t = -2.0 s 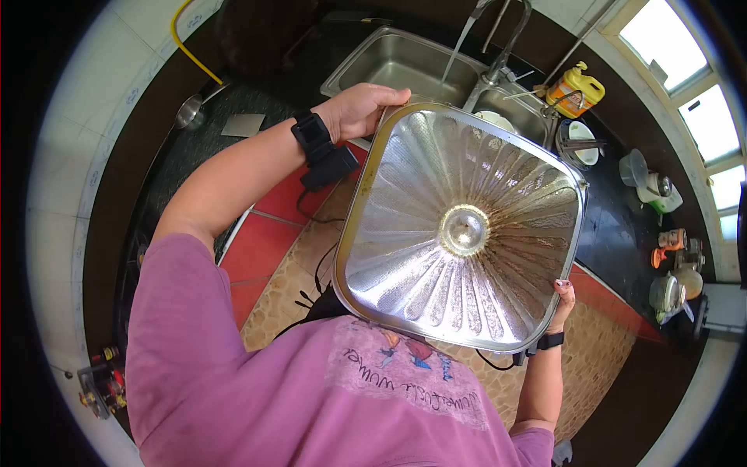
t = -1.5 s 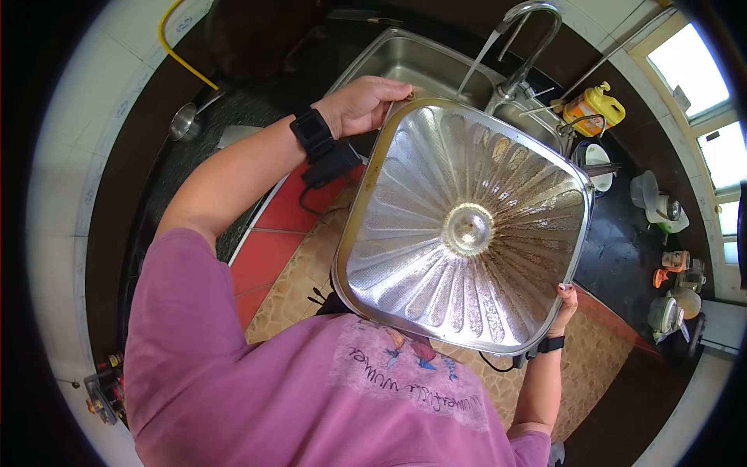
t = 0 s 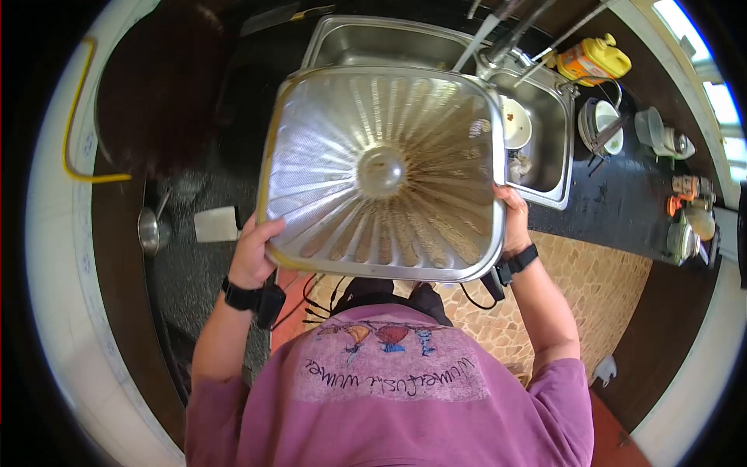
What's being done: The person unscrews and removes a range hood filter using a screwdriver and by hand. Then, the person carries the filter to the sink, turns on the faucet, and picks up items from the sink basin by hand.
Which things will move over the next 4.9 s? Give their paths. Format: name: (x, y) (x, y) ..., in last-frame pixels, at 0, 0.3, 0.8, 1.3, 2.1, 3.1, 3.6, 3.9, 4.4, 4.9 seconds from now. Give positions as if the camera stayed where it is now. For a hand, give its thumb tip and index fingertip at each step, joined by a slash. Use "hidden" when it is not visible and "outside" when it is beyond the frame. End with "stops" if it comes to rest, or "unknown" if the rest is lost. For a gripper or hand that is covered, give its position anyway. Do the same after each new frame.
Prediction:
square metal range hood filter: (381, 173) (296, 164) (280, 144) (357, 109) (297, 146) (268, 155) (267, 136) (268, 131) (270, 137) (268, 141)
left hand: (278, 216)/(286, 194) (215, 223)/(218, 201) (209, 197)/(207, 178) (291, 135)/(288, 118) (233, 205)/(224, 188) (225, 209)/(217, 186) (217, 178)/(213, 159) (218, 168)/(215, 151) (215, 175)/(212, 160) (213, 177)/(208, 163)
right hand: (495, 180)/(485, 179) (467, 186)/(481, 160) (456, 182)/(452, 160) (525, 94)/(524, 86) (522, 83)/(520, 80) (388, 178)/(393, 166) (392, 162)/(390, 160) (388, 157)/(389, 152) (379, 148)/(385, 140) (385, 143)/(389, 140)

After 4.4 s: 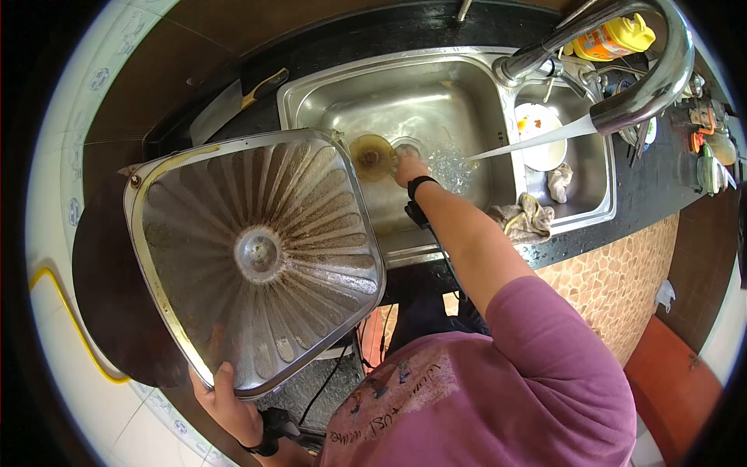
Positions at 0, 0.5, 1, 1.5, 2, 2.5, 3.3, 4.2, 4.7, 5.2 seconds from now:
square metal range hood filter: (259, 253) (258, 254) (257, 254) (258, 260) (264, 264) (267, 268) (272, 289) (300, 308) (290, 300) (285, 295)
round metal sink drain stopper: (406, 149) (403, 154) (402, 158) (400, 166) (397, 200) (395, 228) (425, 262) (450, 272) (447, 266) (418, 242)
left hand: (224, 366)/(203, 340) (221, 362)/(200, 338) (218, 360)/(201, 335) (218, 365)/(197, 335) (224, 370)/(203, 339) (227, 374)/(205, 342) (238, 387)/(209, 354) (261, 412)/(230, 378) (256, 403)/(224, 368) (253, 399)/(227, 367)
right hand: (398, 168)/(400, 153) (403, 158)/(405, 150) (403, 167)/(404, 157) (402, 180)/(405, 171) (411, 202)/(413, 194) (400, 222)/(398, 217) (412, 245)/(419, 237) (422, 249)/(428, 236) (421, 247)/(426, 237) (399, 226)/(409, 222)

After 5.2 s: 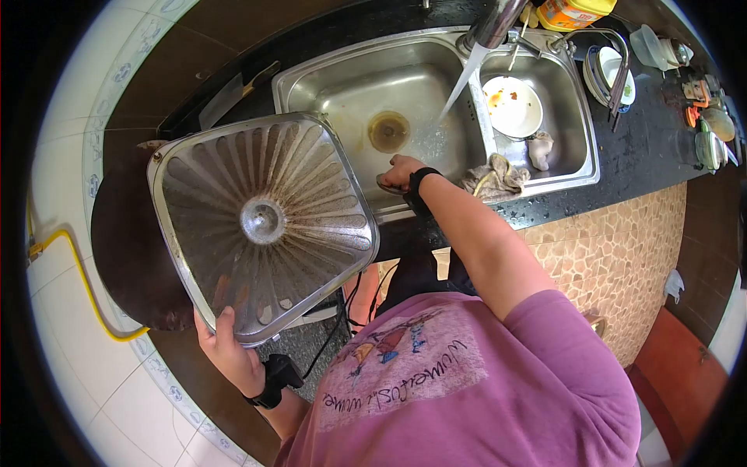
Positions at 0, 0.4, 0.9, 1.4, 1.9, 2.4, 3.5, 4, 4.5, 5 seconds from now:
square metal range hood filter: (263, 221) (264, 215) (263, 210) (265, 213) (265, 215) (263, 214) (259, 214) (264, 227) (272, 236) (301, 253)
round metal sink drain stopper: (389, 184) (384, 161) (386, 151) (383, 140) (363, 138) (382, 155) (397, 159) (440, 150) (521, 74) (511, 84)
left hand: (227, 309)/(211, 282) (228, 307)/(210, 280) (225, 295)/(208, 271) (224, 298)/(209, 272) (225, 299)/(208, 273) (225, 298)/(208, 274) (225, 302)/(207, 275) (231, 321)/(209, 291) (248, 337)/(224, 311) (283, 366)/(250, 340)
right hand: (383, 179)/(394, 177) (380, 146)/(385, 152) (386, 140)/(387, 145) (391, 133)/(387, 135) (361, 134)/(377, 116) (382, 148)/(394, 137) (392, 158)/(401, 150) (437, 141)/(449, 135) (529, 70)/(539, 55) (517, 83)/(527, 58)

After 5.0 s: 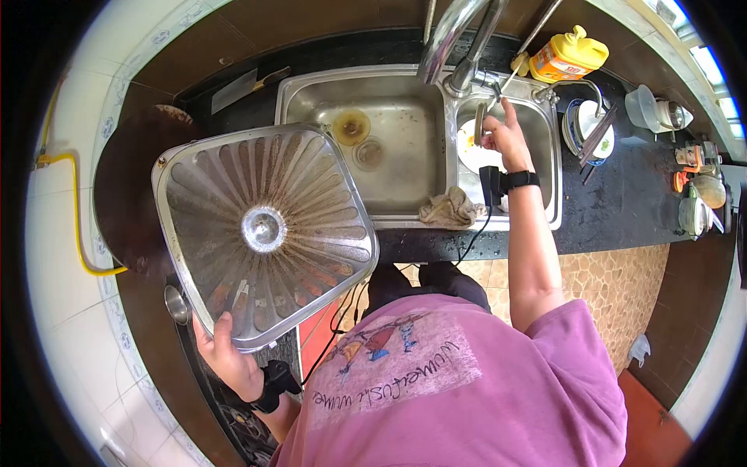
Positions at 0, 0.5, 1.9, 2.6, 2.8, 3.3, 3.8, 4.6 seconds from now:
square metal range hood filter: (264, 229) (252, 246) (247, 232) (246, 224) (245, 225) (235, 220) (240, 198) (242, 200)
round amber plastic oil cup: (350, 127) (350, 127) (350, 127) (350, 127) (350, 127) (350, 127) (350, 127) (368, 111)
round metal sink drain stopper: (481, 124) (453, 194) (463, 166) (473, 175) (439, 171) hidden hidden (410, 172)
left hand: (226, 315)/(206, 288) (222, 329)/(203, 304) (212, 302)/(197, 278) (209, 292)/(196, 268) (208, 294)/(194, 269) (200, 294)/(185, 269) (194, 265)/(185, 246) (195, 268)/(184, 248)
right hand: (484, 123)/(503, 102) (457, 189)/(467, 161) (465, 163)/(482, 149) (475, 171)/(486, 161) (443, 164)/(451, 151) (398, 175)/(405, 165) (391, 148)/(397, 140) (390, 119)/(391, 108)

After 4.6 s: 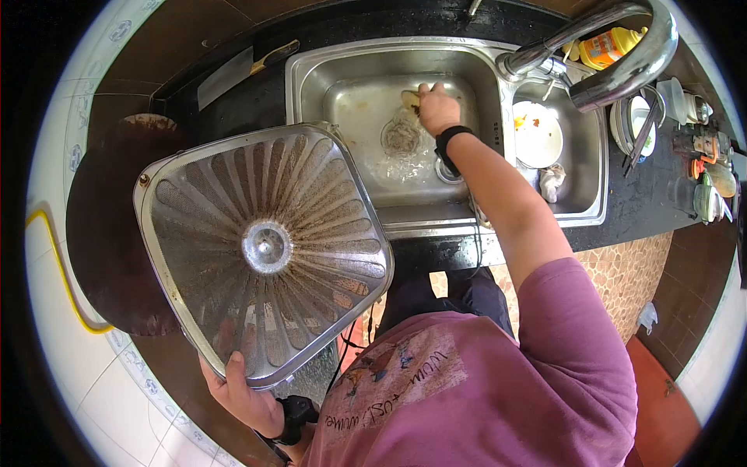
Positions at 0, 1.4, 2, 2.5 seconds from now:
square metal range hood filter: (267, 246) (280, 287) (284, 291) (285, 293)
round amber plastic oil cup: (413, 100) (442, 203) (445, 204) (451, 203)
left hand: (235, 357)/(209, 327) (251, 386)/(217, 351) (255, 391)/(220, 356) (253, 394)/(222, 362)
right hand: (427, 103)/(427, 89) (459, 201)/(467, 180) stops

